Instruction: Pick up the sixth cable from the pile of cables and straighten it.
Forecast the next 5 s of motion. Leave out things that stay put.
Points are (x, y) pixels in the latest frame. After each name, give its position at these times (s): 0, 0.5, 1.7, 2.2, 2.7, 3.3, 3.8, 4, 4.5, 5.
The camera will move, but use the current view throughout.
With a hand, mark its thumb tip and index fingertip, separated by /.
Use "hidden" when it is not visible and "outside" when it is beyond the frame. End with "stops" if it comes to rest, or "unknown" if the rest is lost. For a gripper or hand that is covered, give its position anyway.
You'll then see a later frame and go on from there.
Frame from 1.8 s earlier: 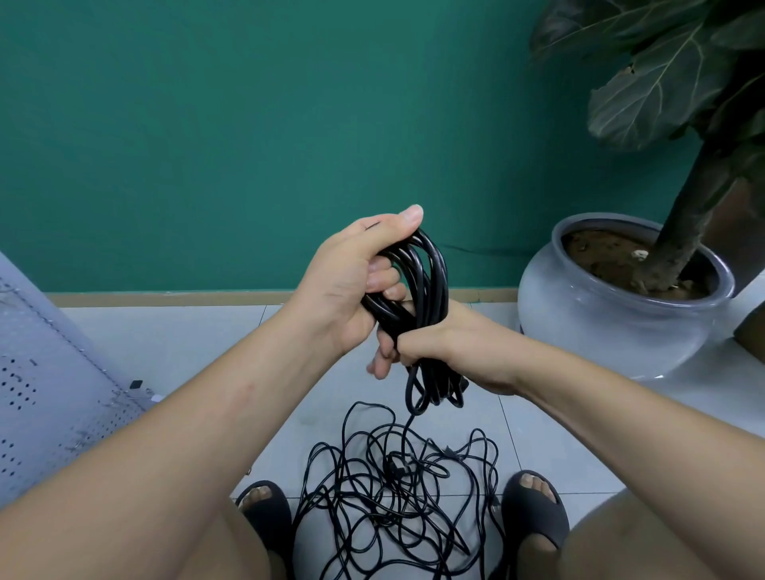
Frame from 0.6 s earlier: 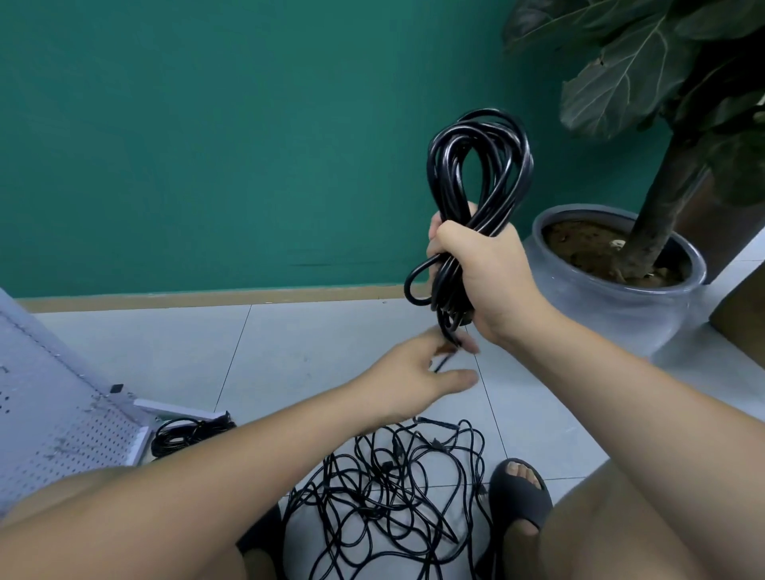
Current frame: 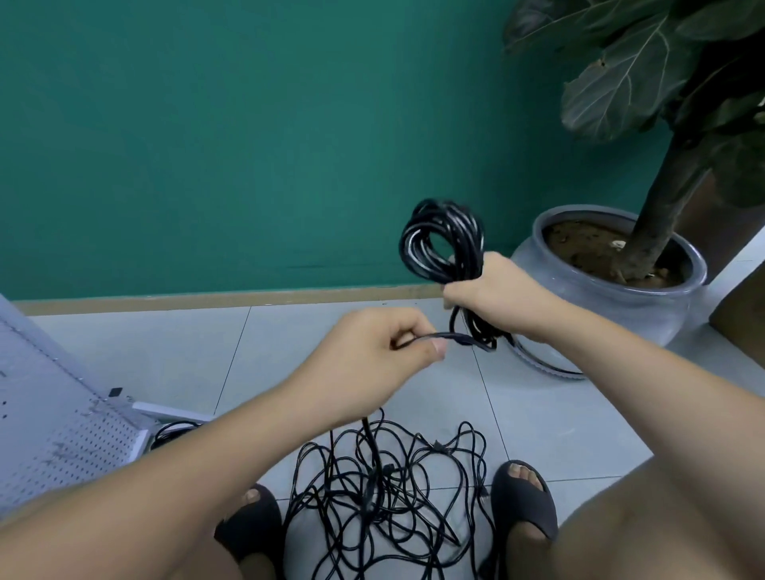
coiled black power cable: (458, 265) (439, 291) (411, 309) (408, 318) (442, 269) (473, 244) (471, 244) (478, 238) (461, 241) (399, 324)
left hand: (442, 343)/(432, 358) (404, 255)/(376, 279) (427, 259)/(390, 244) (414, 237)/(395, 252) (366, 263)/(388, 280) (362, 325)/(357, 330) (449, 355)/(458, 329) (455, 338)/(460, 348) (425, 338)/(425, 357) (387, 286)/(360, 282)
right hand: (448, 297)/(470, 297) (424, 247)/(408, 310) (396, 345)/(409, 336) (391, 367)/(359, 356) (427, 313)/(407, 298) (448, 289)/(432, 271) (446, 274)/(438, 260) (444, 256)/(443, 248) (453, 266)/(478, 263) (394, 364)/(392, 354)

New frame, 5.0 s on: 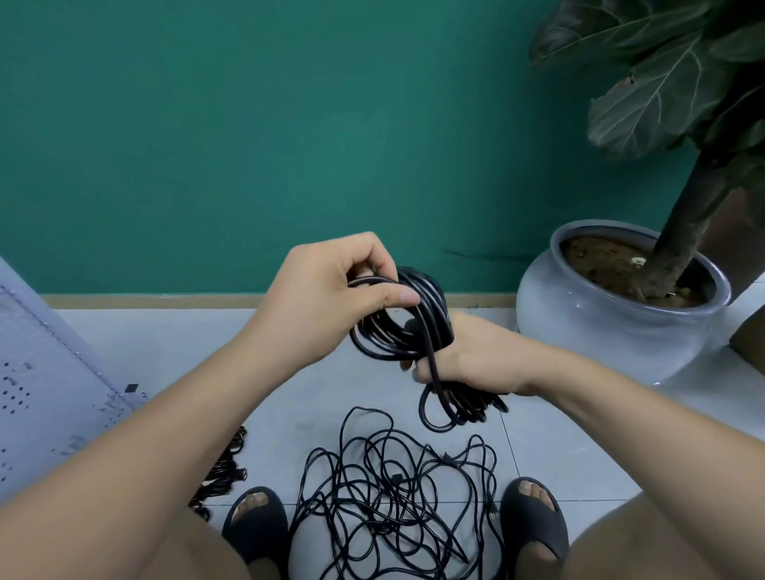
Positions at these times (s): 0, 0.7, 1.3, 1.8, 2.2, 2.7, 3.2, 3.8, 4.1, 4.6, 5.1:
coiled black power cable: (424, 335) (432, 319) (460, 313) (476, 329) (477, 329) (472, 342) (444, 328) (445, 304) (466, 284) (417, 318) (371, 413)
left hand: (415, 297)/(388, 292) (388, 298)/(382, 311) (461, 343)/(462, 319) (479, 344)/(476, 335) (463, 348)/(456, 337) (454, 368)/(452, 347) (431, 344)/(430, 323) (413, 315)/(414, 309) (423, 340)/(397, 350) (440, 366)/(419, 369) (404, 342)/(385, 349)
right hand: (417, 375)/(414, 364) (422, 363)/(446, 353) (449, 352)/(428, 342) (495, 416)/(444, 367) (483, 413)/(459, 377) (499, 452)/(464, 389) (413, 393)/(388, 338) (422, 335)/(443, 334) (452, 313)/(475, 310) (437, 346)/(441, 331) (399, 435)/(401, 421)

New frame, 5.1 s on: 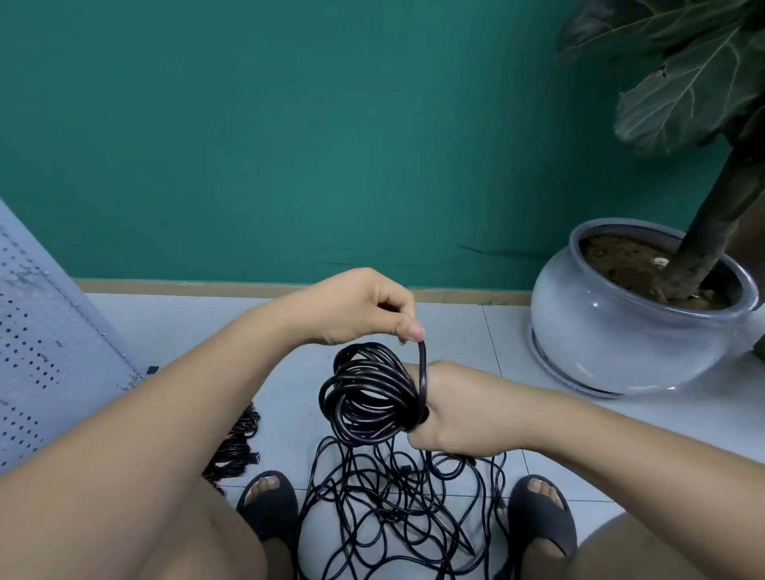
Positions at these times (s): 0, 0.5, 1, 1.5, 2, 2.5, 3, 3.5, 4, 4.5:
coiled black power cable: (388, 401) (471, 290) (480, 278) (470, 271) (461, 272) (433, 291) (437, 298) (437, 300) (429, 291) (427, 295)
left hand: (422, 332)/(403, 338) (446, 312)/(439, 336) (457, 293)/(464, 287) (446, 258)/(459, 287) (449, 255)/(434, 289) (425, 277)/(425, 257) (438, 280)/(410, 267) (424, 275)/(413, 268) (421, 269)/(400, 267) (420, 286)/(408, 263)
right hand: (415, 423)/(417, 409) (460, 321)/(477, 314) (464, 298)/(482, 280) (460, 298)/(472, 277) (445, 296)/(465, 272) (428, 295)/(420, 265) (432, 283)/(442, 286) (433, 281)/(436, 286) (429, 282)/(435, 276) (424, 275)/(441, 279)

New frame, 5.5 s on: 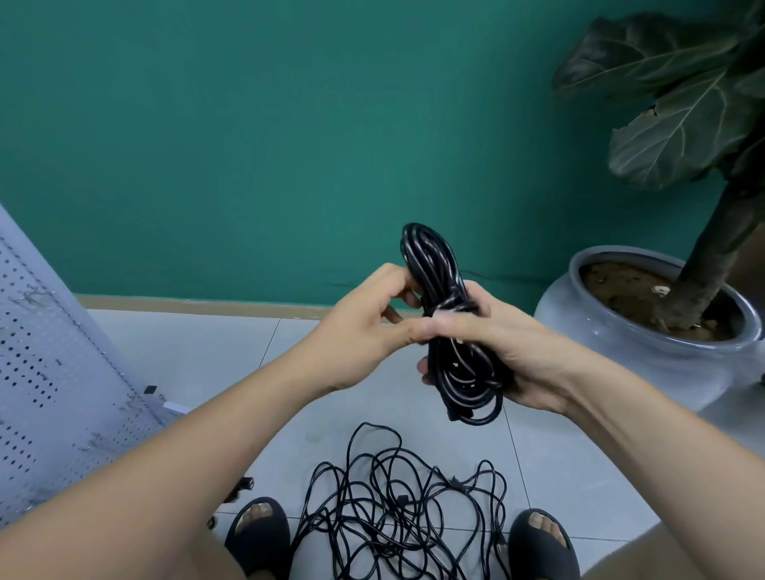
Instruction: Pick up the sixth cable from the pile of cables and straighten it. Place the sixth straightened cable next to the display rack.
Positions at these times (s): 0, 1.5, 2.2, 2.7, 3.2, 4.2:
coiled black power cable: (452, 323) (208, 324) (247, 389) (253, 402) (262, 397) (282, 407)
left hand: (434, 322)/(436, 296) (243, 335)/(244, 343) (266, 401)/(267, 411) (271, 427)/(274, 425) (277, 432)/(274, 426) (390, 477)/(395, 474)
right hand: (422, 324)/(418, 302) (256, 348)/(252, 307) (270, 429)/(272, 377) (285, 428)/(275, 391) (280, 404)/(285, 375) (398, 492)/(405, 489)

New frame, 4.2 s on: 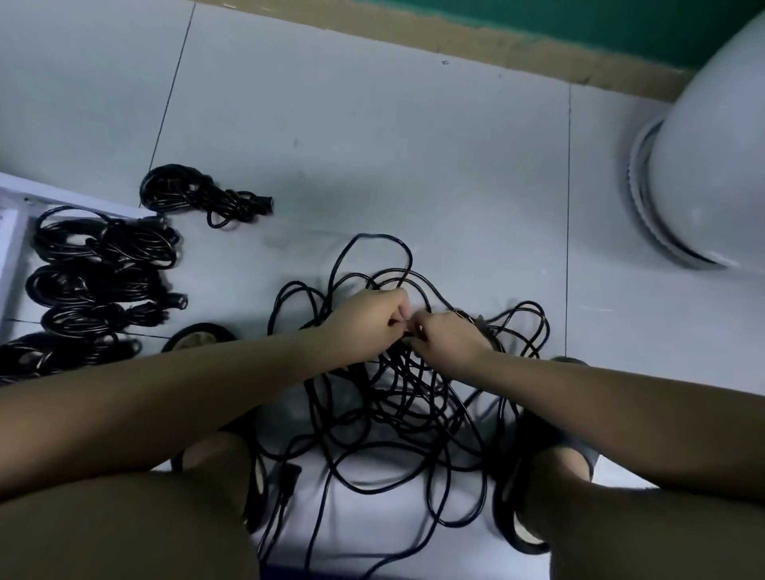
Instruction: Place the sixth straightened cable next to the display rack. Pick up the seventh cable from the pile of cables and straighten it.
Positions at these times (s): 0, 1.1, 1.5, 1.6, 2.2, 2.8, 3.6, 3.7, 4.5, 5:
loose black power cable: (404, 353) (427, 313) (505, 296) (567, 289) hidden hidden hidden hidden hidden hidden
left hand: (396, 323)/(404, 320) (435, 294)/(433, 277) (540, 201)/(556, 199) (673, 115)/(680, 134) unknown
right hand: (404, 337)/(414, 330) (460, 260)/(454, 232) (669, 112)/outside outside unknown

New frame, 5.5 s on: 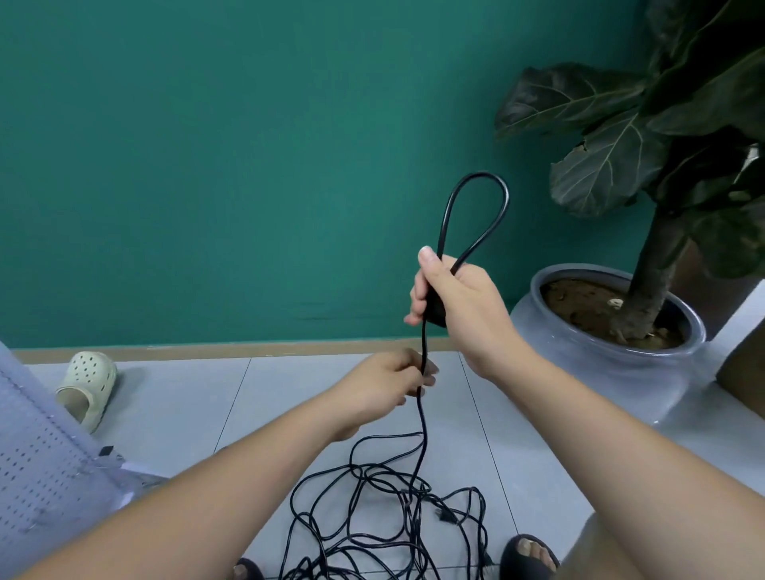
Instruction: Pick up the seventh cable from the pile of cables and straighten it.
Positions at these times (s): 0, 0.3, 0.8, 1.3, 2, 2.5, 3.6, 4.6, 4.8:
loose black power cable: (426, 329) (453, 329) (471, 349) (376, 342) (376, 349) (364, 352) (373, 339) (482, 324) (489, 336)
left hand: (415, 375)/(433, 374) (440, 408)/(451, 428) (431, 365)/(432, 387) (378, 324)/(352, 304) (370, 287)/(356, 310) (373, 265)/(352, 259) (350, 251)/(352, 261) (452, 434)/(447, 464) (451, 413)/(443, 441)
right hand: (424, 252)/(423, 299) (454, 242)/(450, 288) (436, 278)/(460, 300) (374, 340)/(380, 380) (389, 359)/(379, 359) (350, 363)/(363, 379) (344, 332)/(373, 361) (485, 243)/(492, 285) (461, 262)/(486, 301)

